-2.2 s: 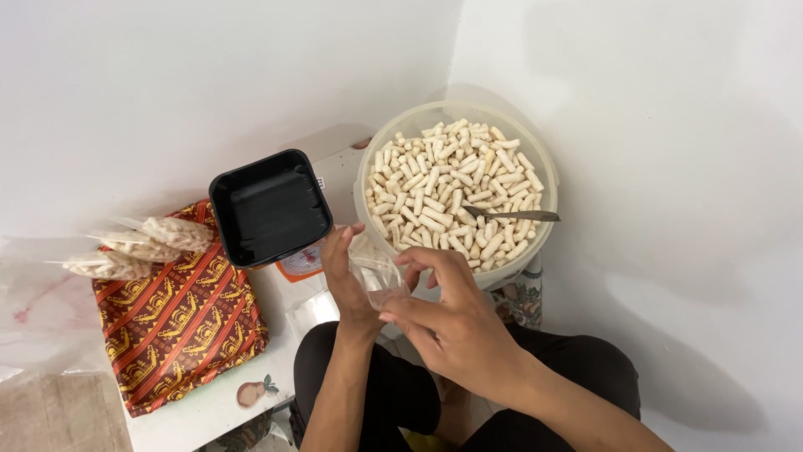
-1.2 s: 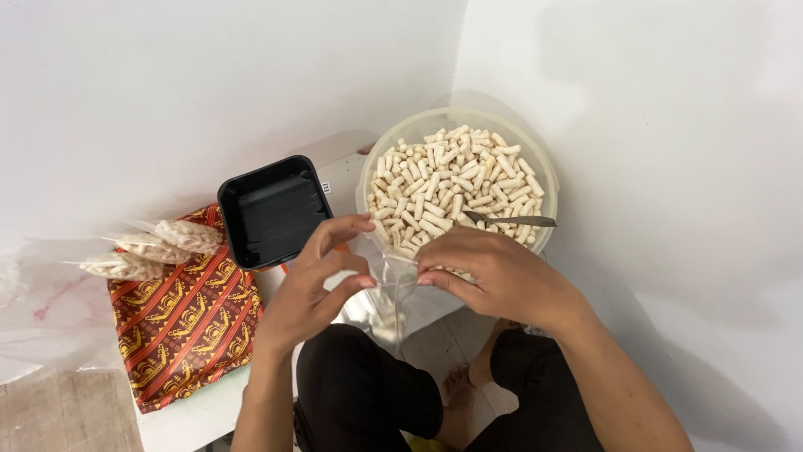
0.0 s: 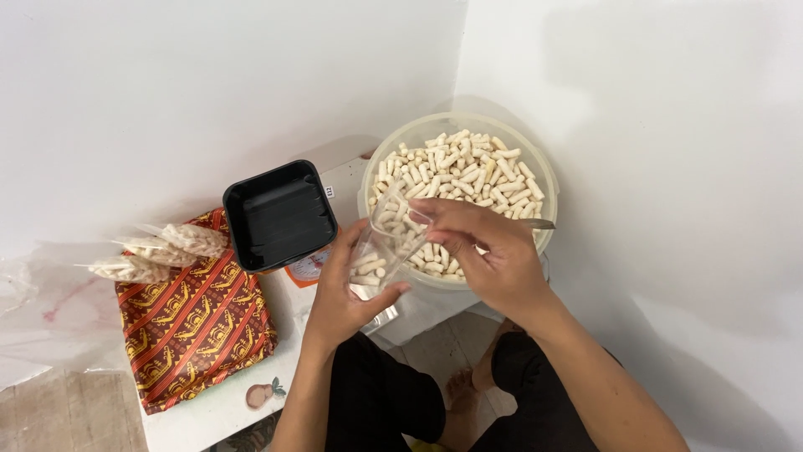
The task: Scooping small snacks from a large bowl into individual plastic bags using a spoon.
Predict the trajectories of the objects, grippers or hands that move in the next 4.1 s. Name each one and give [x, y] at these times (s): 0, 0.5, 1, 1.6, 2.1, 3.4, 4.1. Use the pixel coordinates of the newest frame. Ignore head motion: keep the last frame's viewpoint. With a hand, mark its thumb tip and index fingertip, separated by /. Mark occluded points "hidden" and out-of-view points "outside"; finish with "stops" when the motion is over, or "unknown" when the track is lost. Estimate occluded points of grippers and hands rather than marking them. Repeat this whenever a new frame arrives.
clear plastic zip bag: [385, 244] [364, 270] [345, 254] [381, 267] [380, 259] [343, 236] [343, 181]
metal spoon: [532, 223] [532, 223] [513, 223] [534, 202] [538, 195] [513, 173] [542, 220]
left hand: [407, 288]/[371, 227] [410, 290]/[364, 234] [384, 258]/[327, 205] [424, 299]/[355, 211] [427, 280]/[351, 211] [390, 230]/[299, 182] [368, 178]/[270, 89]
right hand: [433, 232]/[427, 232] [395, 289]/[379, 281] [520, 226]/[535, 201] [565, 180]/[556, 168] [578, 170]/[569, 161] [547, 164]/[544, 145] [536, 200]/[525, 192]

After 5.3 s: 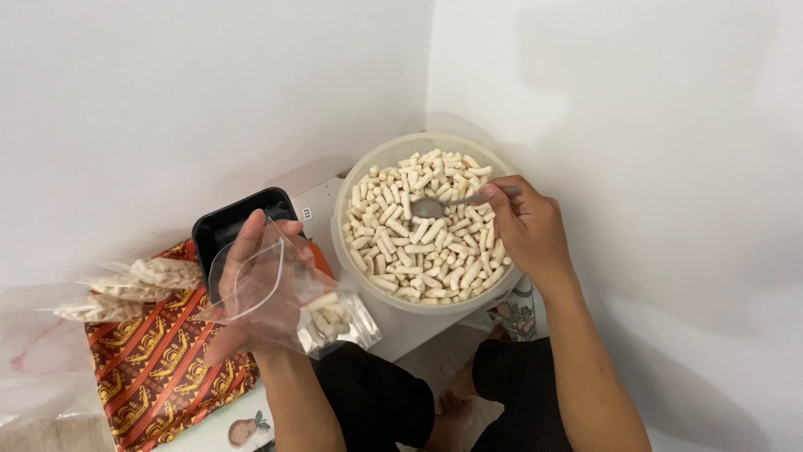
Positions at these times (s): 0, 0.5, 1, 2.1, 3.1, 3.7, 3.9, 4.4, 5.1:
clear plastic zip bag: [282, 291] [315, 275] [316, 277] [337, 274] [337, 273] [305, 280] [320, 277] stops
metal spoon: [462, 202] [443, 234] [457, 249] [453, 238] [489, 232] [463, 223] [435, 232] [435, 233] [462, 237]
left hand: [204, 328]/[260, 213] [341, 342]/[308, 222] [352, 329]/[310, 225] [385, 319]/[335, 219] [383, 317]/[328, 219] [363, 330]/[257, 237] [375, 323]/[286, 228] [379, 318]/[293, 222] [375, 317]/[292, 224]
right hand: [486, 186]/[479, 197] [484, 221]/[471, 225] [491, 225]/[482, 231] [468, 215]/[460, 231] [520, 195]/[512, 198] [499, 194]/[493, 192] [452, 210]/[449, 206] [456, 205]/[450, 208] [488, 199]/[481, 205]

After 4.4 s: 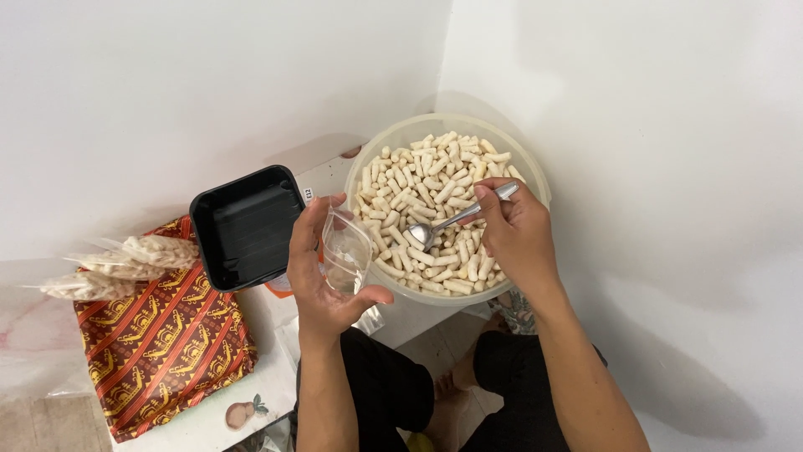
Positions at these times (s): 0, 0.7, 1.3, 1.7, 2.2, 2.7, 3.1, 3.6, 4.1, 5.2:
clear plastic zip bag: [345, 254] [344, 251] [344, 253] [344, 251] [348, 255] [361, 255] [352, 255] [352, 278] [339, 274] [335, 283]
metal spoon: [458, 216] [488, 222] [456, 227] [455, 227] [484, 211] [491, 174] [366, 238] [347, 281] [334, 289] [333, 294]
left hand: [401, 301]/[314, 195] [397, 300]/[313, 197] [395, 303]/[313, 198] [397, 300]/[313, 196] [401, 301]/[313, 196] [421, 283]/[331, 191] [412, 294]/[308, 191] [354, 334]/[327, 191] [340, 344]/[313, 191] [355, 335]/[339, 209]
right hand: [482, 188]/[475, 191] [519, 183]/[510, 189] [476, 202]/[471, 201] [476, 197]/[471, 199] [520, 176]/[513, 181] [535, 127]/[526, 117] [389, 226]/[378, 221] [342, 252]/[342, 254] [334, 277]/[347, 275] [344, 278]/[341, 282]

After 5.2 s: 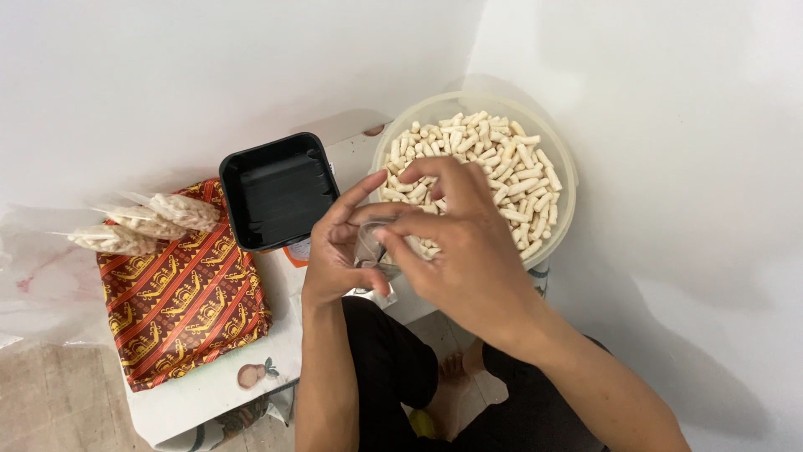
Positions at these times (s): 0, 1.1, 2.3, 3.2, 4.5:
clear plastic zip bag: [371, 246] [377, 237] [357, 218] stops
metal spoon: [376, 251] [399, 229] [383, 224] [379, 220] [384, 231]
left hand: [388, 297]/[379, 175] [417, 259]/[363, 183] [408, 222]/[319, 184] [410, 225]/[318, 176] [409, 229]/[317, 181]
right hand: [388, 237]/[383, 241] [429, 267]/[435, 257] [405, 266]/[407, 256] [395, 255]/[397, 245] [418, 261]/[419, 256]

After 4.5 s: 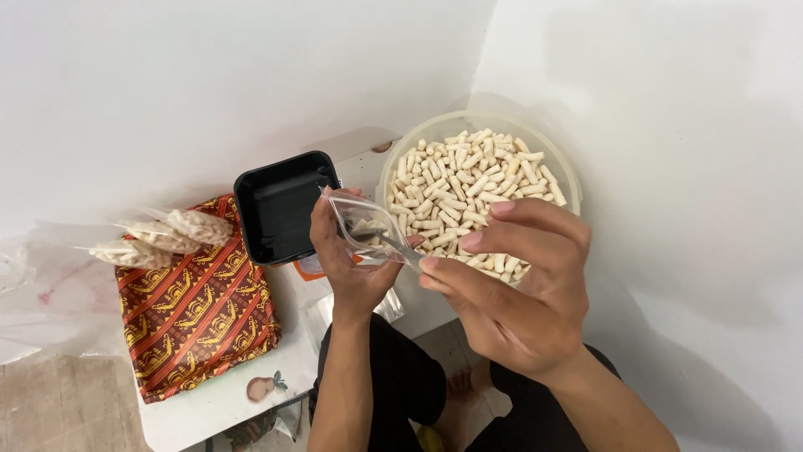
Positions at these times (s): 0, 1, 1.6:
clear plastic zip bag: [366, 229] [363, 227] [400, 211]
left hand: [416, 241]/[329, 195] [420, 242]/[328, 184] [424, 227]/[364, 167]
right hand: [427, 273]/[429, 268] [396, 270]/[400, 264] [444, 243]/[447, 234]

